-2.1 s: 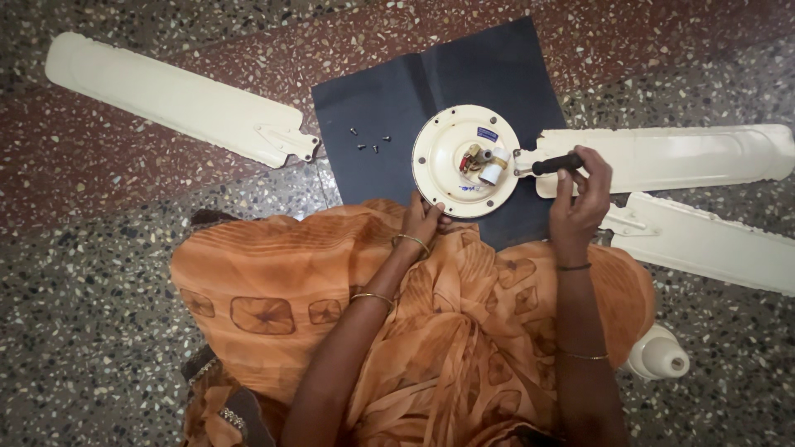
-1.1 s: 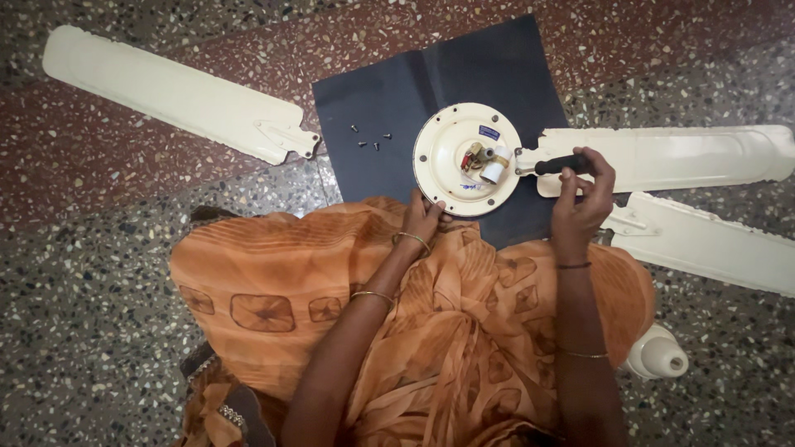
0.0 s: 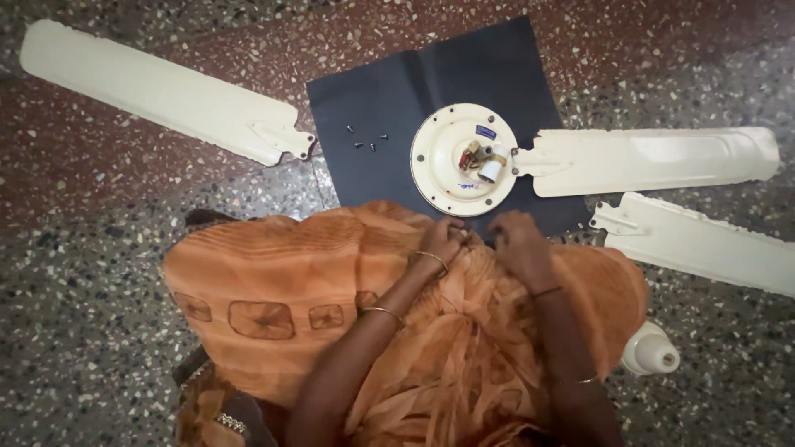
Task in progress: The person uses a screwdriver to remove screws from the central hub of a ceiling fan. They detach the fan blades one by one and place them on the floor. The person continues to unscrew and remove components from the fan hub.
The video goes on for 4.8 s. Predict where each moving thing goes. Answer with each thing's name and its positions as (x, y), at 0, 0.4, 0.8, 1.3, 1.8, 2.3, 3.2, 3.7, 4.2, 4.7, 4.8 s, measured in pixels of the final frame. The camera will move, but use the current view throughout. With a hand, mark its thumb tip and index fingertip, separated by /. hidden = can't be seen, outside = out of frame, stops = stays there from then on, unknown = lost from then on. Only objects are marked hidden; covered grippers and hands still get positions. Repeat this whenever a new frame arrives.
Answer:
black-handled screwdriver: (484, 231) (514, 213) (546, 192) (571, 169) (572, 173) (570, 173) (570, 173) (578, 177) (556, 169) stops
left hand: (462, 231)/(460, 225) (458, 232)/(458, 227) (453, 235)/(456, 233) (455, 234)/(456, 233) (456, 236)/(460, 238) (454, 233)/(458, 234) (467, 229)/(463, 227) (565, 188)/(594, 169) (579, 175)/(560, 157) (572, 178)/(558, 161) (575, 180)/(560, 155)
right hand: (503, 235)/(495, 225) (489, 246)/(487, 241) (566, 176)/(581, 167) (592, 167)/(609, 153) (589, 171)/(604, 159) (587, 172)/(601, 160) (576, 171)/(596, 157) (557, 180)/(594, 152) (542, 180)/(549, 163) stops

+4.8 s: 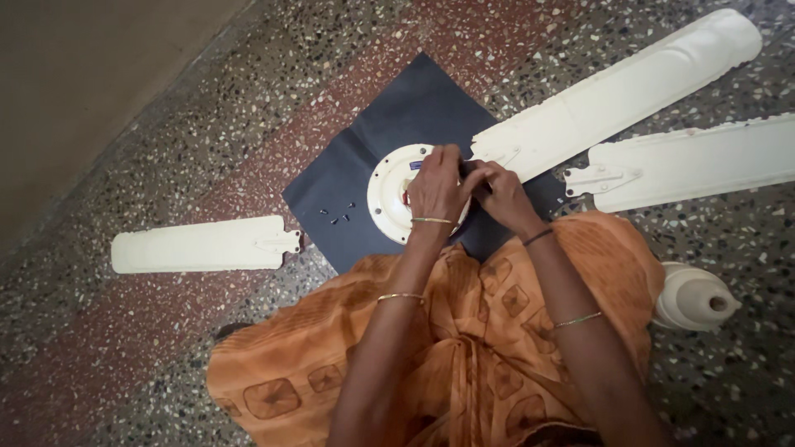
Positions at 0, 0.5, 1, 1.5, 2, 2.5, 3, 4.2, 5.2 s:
black-handled screwdriver: (467, 168) (472, 169) (476, 169) (482, 177) (481, 175) (473, 170) (471, 171) (471, 166) (473, 172)
left hand: (483, 170)/(460, 157) (483, 178)/(465, 165) (483, 175)/(474, 160) (480, 181)/(493, 162) (480, 187)/(487, 157) (484, 178)/(471, 149) (488, 175)/(466, 158) (486, 173)/(462, 150) (460, 176)/(480, 152)

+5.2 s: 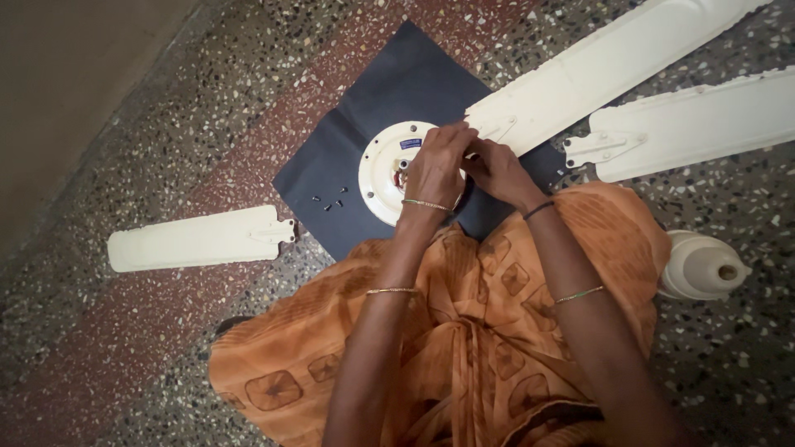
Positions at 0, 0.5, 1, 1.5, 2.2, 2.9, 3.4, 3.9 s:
black-handled screwdriver: (467, 151) (465, 145) (463, 140) (464, 134) (471, 136) (467, 134) (344, 215) (316, 248)
left hand: (453, 156)/(472, 129) (474, 153)/(459, 117) (477, 147)/(452, 132) (468, 142)/(460, 124) (481, 148)/(459, 131) (478, 140)/(463, 127) (313, 204)/(315, 201) (277, 228)/(296, 222)
right hand: (464, 160)/(462, 151) (469, 161)/(460, 146) (467, 161)/(467, 154) (466, 157)/(462, 145) (466, 156)/(462, 146) (475, 157)/(473, 152) (547, 152)/(542, 147) (482, 182)/(480, 165)

